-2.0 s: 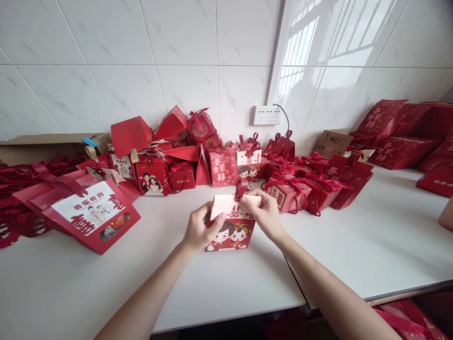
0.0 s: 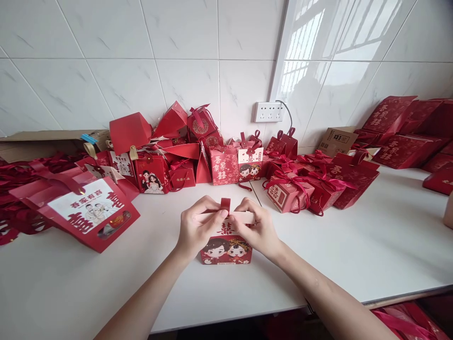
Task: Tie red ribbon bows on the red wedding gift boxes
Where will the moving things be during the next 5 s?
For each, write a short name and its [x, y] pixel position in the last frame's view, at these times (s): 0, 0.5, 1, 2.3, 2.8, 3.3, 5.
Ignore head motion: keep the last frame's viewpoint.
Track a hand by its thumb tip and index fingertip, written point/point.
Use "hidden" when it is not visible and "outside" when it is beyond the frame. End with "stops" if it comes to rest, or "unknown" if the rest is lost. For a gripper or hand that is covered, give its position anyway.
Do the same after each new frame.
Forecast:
red gift box with cartoon bride and groom faces: [226, 240] [226, 240] [245, 196] [230, 194] [240, 204] [239, 219] hidden
left hand: [226, 209]/[224, 215] [224, 208]/[225, 208] [233, 216]/[216, 184] [198, 184]/[209, 190] [205, 195]/[214, 196] [222, 224]/[222, 203] unknown
right hand: [230, 216]/[237, 222] [231, 214]/[238, 221] [281, 176]/[276, 182] [255, 182]/[250, 185] [255, 183]/[252, 190] [260, 191]/[260, 197] unknown

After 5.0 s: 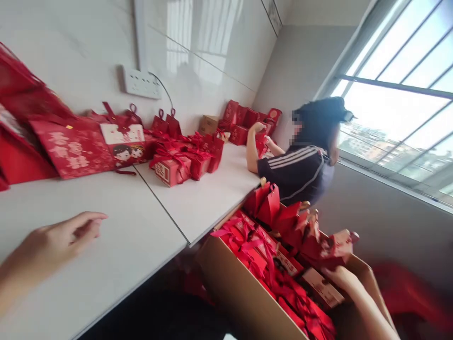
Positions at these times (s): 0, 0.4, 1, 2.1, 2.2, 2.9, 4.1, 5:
red gift box with white label and clear window: hidden hidden hidden [91, 212] [86, 214] [72, 230] [74, 230] [79, 229]

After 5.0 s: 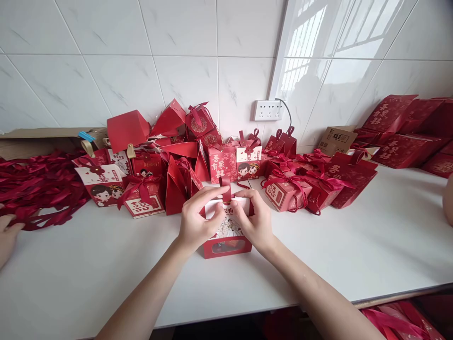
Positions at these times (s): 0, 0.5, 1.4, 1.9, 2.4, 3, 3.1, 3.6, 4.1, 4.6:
right hand: [234, 201]/[236, 199] [233, 202]/[233, 200] [230, 204]/[241, 206] [233, 204]/[242, 206] [231, 204]/[241, 207] [232, 205]/[240, 207] [233, 205]/[240, 208] [235, 206]/[240, 208] [235, 202]/[237, 204] [234, 204]/[233, 202]

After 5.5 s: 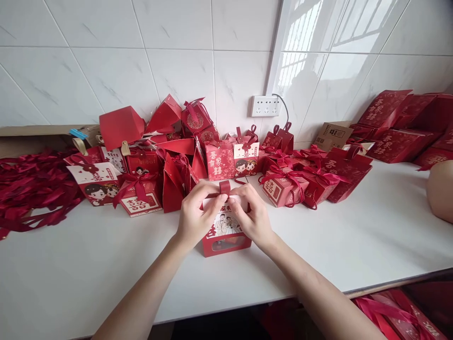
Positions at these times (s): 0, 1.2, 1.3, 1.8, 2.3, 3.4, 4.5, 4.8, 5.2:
red gift box with white label and clear window: [225, 225] [225, 227] [225, 227] [225, 225] [251, 189] [231, 189] [234, 193] stops
left hand: [224, 196]/[225, 198] [220, 198]/[229, 189] [222, 200]/[230, 184] [219, 202]/[213, 169] [233, 209]/[225, 182] [210, 183]/[214, 187] unknown
right hand: [231, 201]/[229, 203] [231, 201]/[230, 203] [232, 201]/[231, 203] [234, 203]/[239, 182] [283, 173]/[288, 170] [255, 176]/[248, 177] [264, 187]/[253, 174] [264, 187]/[252, 172] [261, 185]/[251, 172]

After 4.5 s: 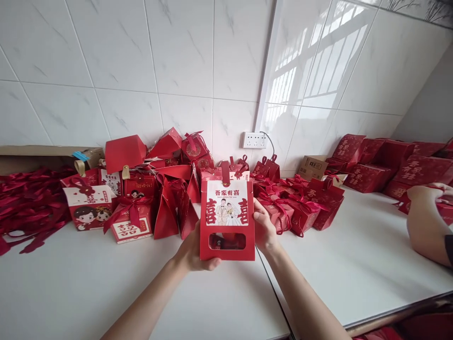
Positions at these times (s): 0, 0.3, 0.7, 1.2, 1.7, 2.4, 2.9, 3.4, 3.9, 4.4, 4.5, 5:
red gift box with white label and clear window: [227, 217] [227, 217] [227, 216] [235, 222] [222, 239] [220, 244] [219, 243] [243, 212] [230, 216] [237, 221] [241, 212] [263, 250]
right hand: [253, 212]/[244, 200] [254, 212]/[244, 198] [251, 210]/[242, 198] [252, 202]/[253, 200] [229, 217]/[232, 220] [225, 219]/[237, 229] [227, 228]/[227, 219] [268, 202]/[266, 195] [259, 201]/[253, 199] [255, 197]/[239, 204] [262, 195]/[246, 198] [286, 238]/[280, 233]

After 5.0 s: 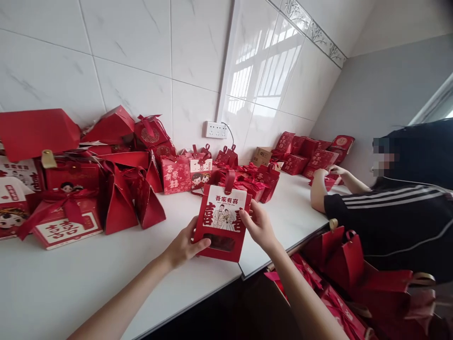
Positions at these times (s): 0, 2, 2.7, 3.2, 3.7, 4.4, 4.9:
small red gift box with satin bow and cream panel: [226, 194] [226, 194] [226, 194] [226, 194] [223, 196] [198, 199] [185, 234]
left hand: [211, 238]/[212, 220] [209, 239]/[212, 243] [200, 232]/[207, 229] [196, 230]/[202, 230] [193, 226]/[198, 226] [183, 220]/[186, 214] [155, 228]/[158, 220]

